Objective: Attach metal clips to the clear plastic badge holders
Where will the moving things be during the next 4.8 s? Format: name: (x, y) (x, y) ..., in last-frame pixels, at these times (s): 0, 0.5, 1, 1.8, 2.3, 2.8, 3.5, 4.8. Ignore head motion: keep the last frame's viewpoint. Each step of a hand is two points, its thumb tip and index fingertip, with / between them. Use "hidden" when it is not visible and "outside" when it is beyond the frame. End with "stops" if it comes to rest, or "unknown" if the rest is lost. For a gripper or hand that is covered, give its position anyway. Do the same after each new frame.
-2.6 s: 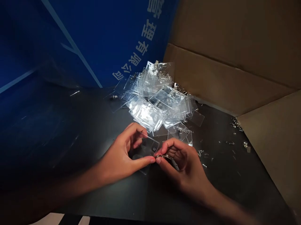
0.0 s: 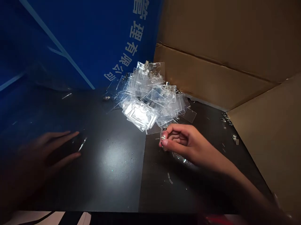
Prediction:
clear plastic badge holder: hidden hidden (109, 130) (137, 140) (143, 147) (145, 144) (142, 144) (143, 126)
small metal clip: (163, 139) (154, 149) (161, 146) (152, 150) (151, 156) (151, 154) (153, 157) (158, 124)
right hand: (157, 148)/(164, 144) (148, 160)/(155, 153) (155, 150)/(158, 150) (152, 151)/(151, 156) (150, 157)/(150, 162) (149, 155)/(155, 165) (151, 160)/(153, 171) (154, 125)/(159, 125)

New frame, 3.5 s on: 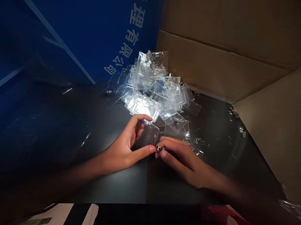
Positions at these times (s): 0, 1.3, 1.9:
clear plastic badge holder: (147, 137) (147, 118) hidden
small metal clip: (159, 149) (163, 116) hidden
left hand: (156, 145)/(152, 122) (139, 129)/(139, 115) (146, 138)/(151, 128)
right hand: (158, 152)/(160, 163) (159, 116)/(164, 116) (212, 85)/(212, 83)

